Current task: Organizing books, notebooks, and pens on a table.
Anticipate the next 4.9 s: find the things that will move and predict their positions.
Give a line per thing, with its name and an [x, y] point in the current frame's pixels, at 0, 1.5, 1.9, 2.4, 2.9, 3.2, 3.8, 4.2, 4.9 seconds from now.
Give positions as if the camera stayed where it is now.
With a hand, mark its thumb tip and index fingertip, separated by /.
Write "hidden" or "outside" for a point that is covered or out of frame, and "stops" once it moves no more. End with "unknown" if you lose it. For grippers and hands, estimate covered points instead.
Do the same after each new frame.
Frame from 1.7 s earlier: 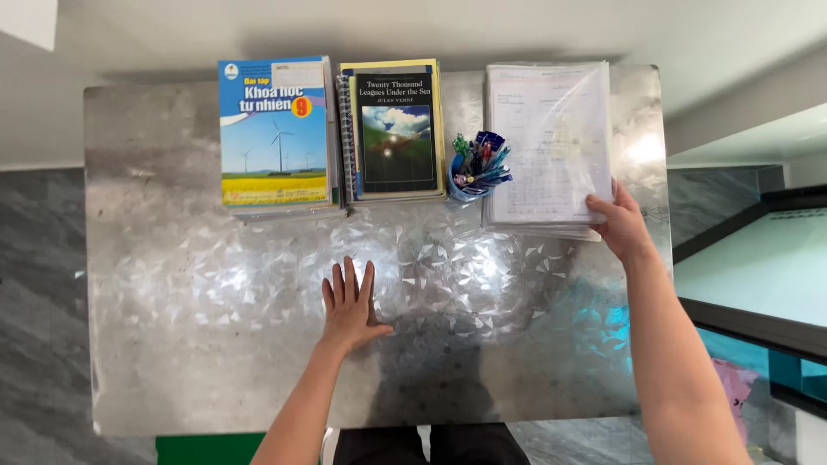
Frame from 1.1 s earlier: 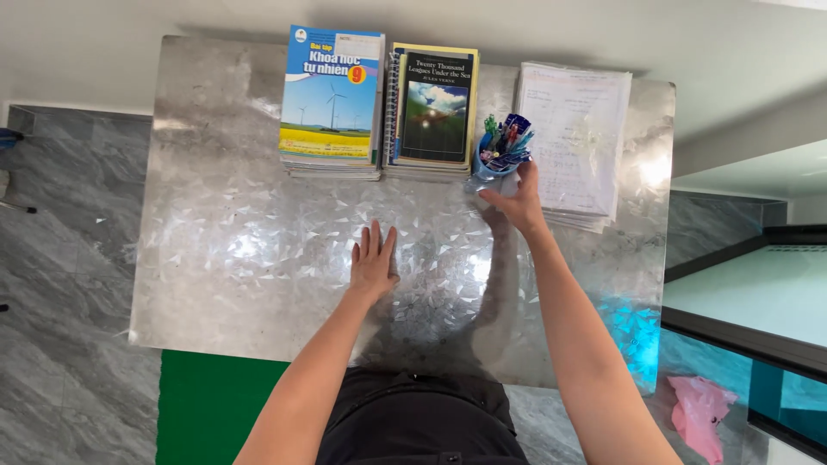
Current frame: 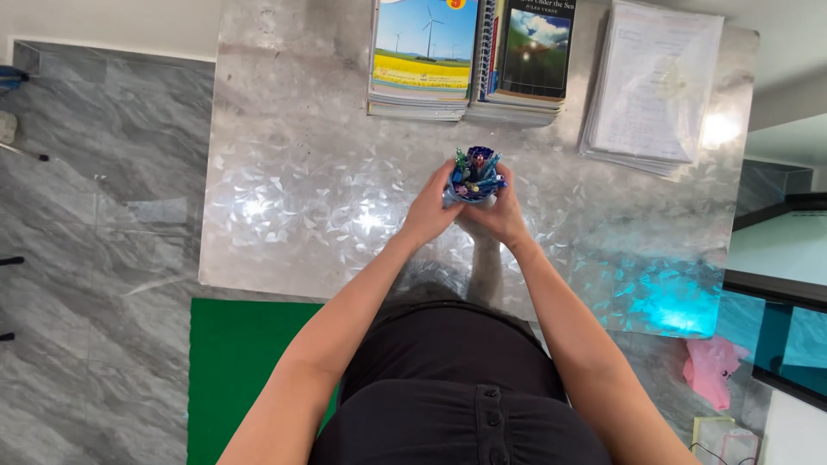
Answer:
blue plastic cup: [472, 185] [527, 194] [530, 185] [560, 155] [560, 155] [563, 155] [596, 116] [592, 114] [601, 115]
white marker with blue cap: hidden hidden hidden hidden hidden [447, 177] [450, 179] [453, 182] [476, 199]
bunch of assorted colored pens: [477, 173] [544, 159] [622, 157] [537, 227] [474, 205] [457, 187] [461, 191] [465, 193] [476, 205]
left hand: [463, 203]/[453, 158] [501, 198]/[499, 153] [519, 194]/[504, 170] [552, 203]/[527, 192] [491, 228]/[470, 198] [473, 213]/[442, 189] [470, 217]/[445, 190] [475, 220]/[441, 190] [454, 215]/[444, 206]
right hand: [461, 206]/[490, 162] [530, 162]/[544, 148] [660, 134]/[655, 132] [552, 202]/[550, 203] [517, 187]/[541, 187] [538, 170]/[604, 134] [569, 121]/[636, 109] [562, 119]/[631, 112] [530, 216]/[551, 204]

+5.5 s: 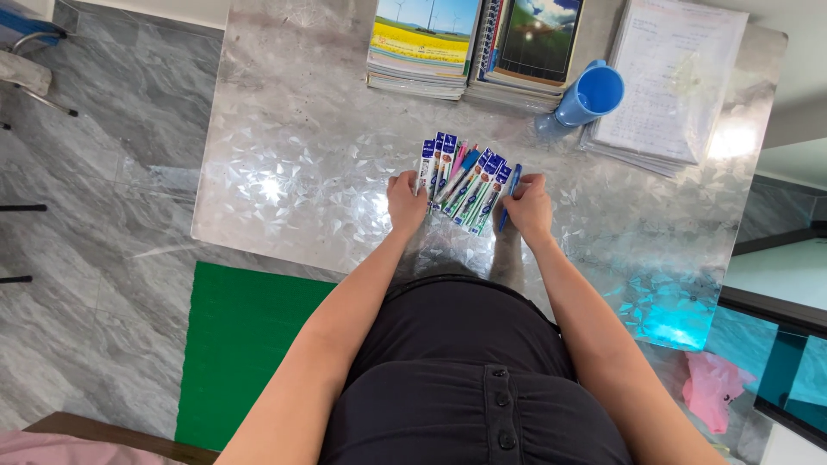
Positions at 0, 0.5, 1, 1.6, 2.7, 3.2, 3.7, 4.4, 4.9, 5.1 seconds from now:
white marker with blue cap: [459, 174] [437, 150] [391, 155] [473, 141] [579, 73] stops
bundle of pen refill packets: [481, 191] [481, 191] [481, 191] [481, 191] [481, 191] [406, 141] [406, 143] [413, 142] [401, 141] [404, 142]
left hand: [422, 187]/[414, 174] [430, 177]/[421, 172] [396, 178]/[380, 166] [447, 163]/[445, 152] [419, 180]/[402, 169] [412, 149]/[410, 148] [413, 145]/[420, 151] [423, 152]/[430, 159] [405, 151]/[413, 147] [412, 150]/[418, 154]
right hand: [507, 196]/[526, 179] [495, 201]/[506, 193] [492, 196]/[501, 193] [486, 151]/[503, 130] [542, 95]/[551, 81] [473, 164]/[473, 167] [450, 178]/[462, 189] [421, 168]/[421, 160] [472, 184]/[480, 197] [456, 192]/[487, 186]

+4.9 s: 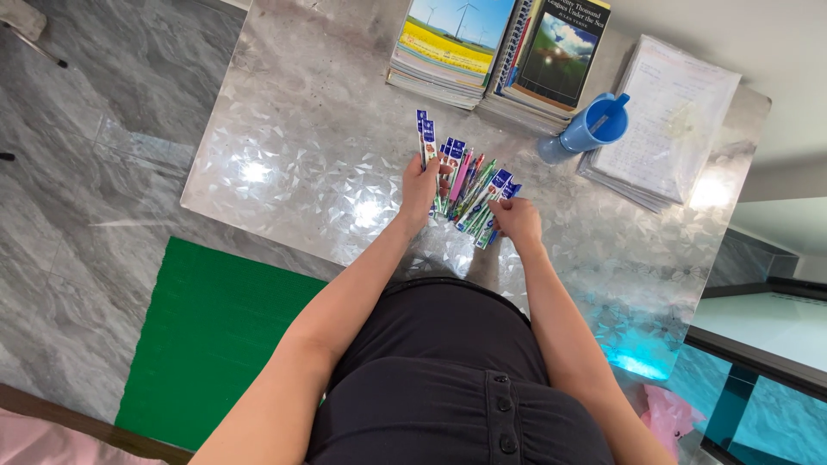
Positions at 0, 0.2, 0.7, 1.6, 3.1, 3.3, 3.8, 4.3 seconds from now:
bundle of pen refill packets: [428, 149] [432, 150] [434, 152] [444, 152] [485, 165] [488, 170] [527, 157] [648, 99]
left hand: [435, 158]/[442, 156] [442, 158]/[446, 163] [439, 162]/[444, 162] [451, 161]/[459, 157] [494, 191]/[493, 193] [500, 195]/[502, 195] [496, 160]/[510, 169] [477, 167]/[486, 175]
right hand: [490, 201]/[496, 215] [472, 207]/[502, 206] [491, 196]/[498, 197] [481, 163]/[476, 152] [487, 159]/[483, 156] [492, 161]/[489, 162] [545, 138]/[543, 138] [662, 78]/[662, 85]

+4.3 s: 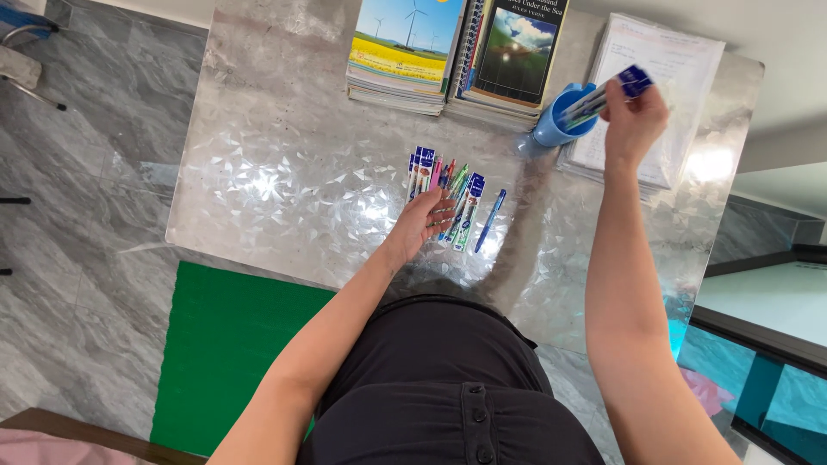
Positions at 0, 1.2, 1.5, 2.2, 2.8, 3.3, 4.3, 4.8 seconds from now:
bundle of pen refill packets: [420, 174] [420, 174] [420, 174] [481, 201] [428, 196] [398, 207] [364, 208] [371, 195]
left hand: [435, 190]/[448, 194] [420, 199]/[429, 200] [418, 199]/[425, 202] [426, 203]/[430, 203] [412, 192]/[425, 189] [396, 198]/[406, 195] [358, 200]/[369, 200] [373, 194]/[381, 192]
right hand: [612, 80]/[613, 86] [461, 221]/[496, 196] [464, 219]/[493, 196] [472, 210]/[482, 209] [443, 191]/[431, 195] [398, 203]/[396, 199] [404, 204]/[415, 185] [402, 190]/[407, 184]

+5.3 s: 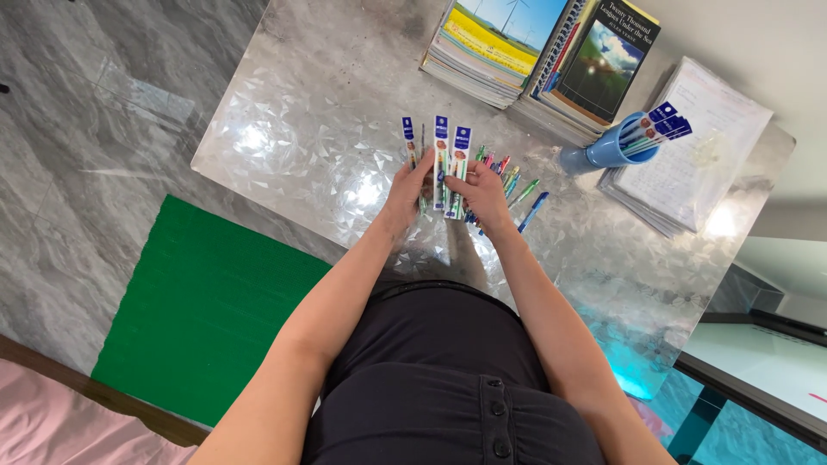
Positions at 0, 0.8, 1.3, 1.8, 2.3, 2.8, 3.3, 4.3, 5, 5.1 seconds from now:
bundle of pen refill packets: [434, 163] [382, 178] [389, 177] [450, 171] [492, 197] [497, 209] [535, 187] [698, 127] [675, 129] [679, 129]
left hand: [429, 152]/[437, 159] [388, 168]/[394, 168] [392, 166]/[407, 170] [453, 159]/[473, 164] [504, 200]/[512, 210] [518, 214]/[523, 222] [504, 179]/[528, 205] [507, 189]/[519, 199] [497, 192]/[506, 198] [490, 194]/[500, 199]
right hand: [448, 179]/[453, 170] [438, 191]/[451, 175] [457, 187]/[464, 182] [464, 194]/[466, 190] [517, 165]/[512, 142] [513, 196]/[508, 194] [553, 178]/[553, 170] [697, 121]/[697, 126] [645, 135]/[665, 127] [660, 136]/[691, 126]

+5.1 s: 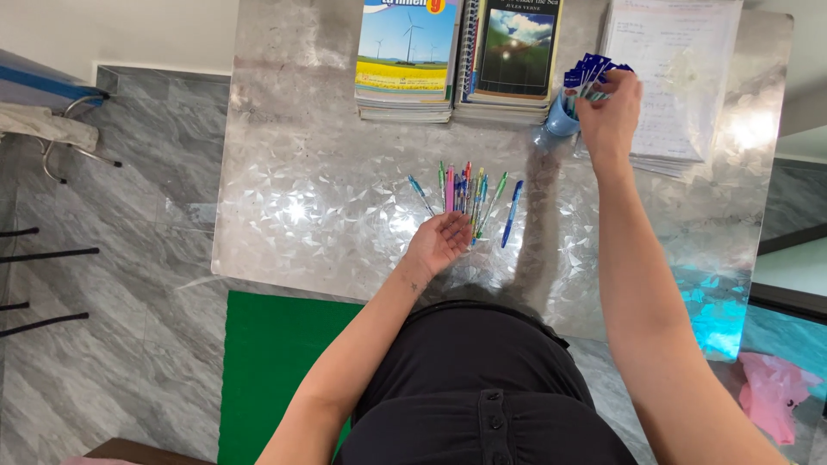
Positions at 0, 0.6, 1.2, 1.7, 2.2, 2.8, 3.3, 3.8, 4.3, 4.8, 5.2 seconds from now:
bundle of pen refill packets: [601, 80] [598, 117] stops
pink multicolor pen: [450, 190] [450, 190] [449, 205] [428, 212] [413, 217] [412, 222] [415, 218] [391, 229] [396, 228] [408, 210] [443, 221]
clear pen with dark blue grip: [461, 195] [461, 195] [461, 195] [461, 195] [461, 195] [461, 195] [428, 222] [400, 230] [403, 227] [417, 216] [450, 234]
clear pen with dark blue grip: [456, 195] [456, 195] [456, 195] [456, 195] [456, 195] [456, 195] [456, 195] [456, 195] [445, 202] [430, 208] [463, 225]
left hand: [447, 213]/[459, 214] [418, 224]/[425, 221] [413, 228]/[419, 223] [429, 211]/[439, 209] [411, 215]/[419, 212] [420, 223]/[423, 221] [417, 218]/[426, 212] [397, 226]/[400, 224] [398, 228]/[404, 222] [417, 220]/[421, 210] [448, 236]/[459, 223]
right hand: [583, 96]/[609, 74] [449, 222]/[459, 214] [444, 226]/[460, 226] [432, 238]/[433, 241] [465, 223]/[472, 215] [452, 231]/[460, 242] [429, 235]/[434, 239] [434, 228]/[447, 227] [431, 227]/[439, 231] [417, 237]/[426, 235] [443, 209]/[440, 199]

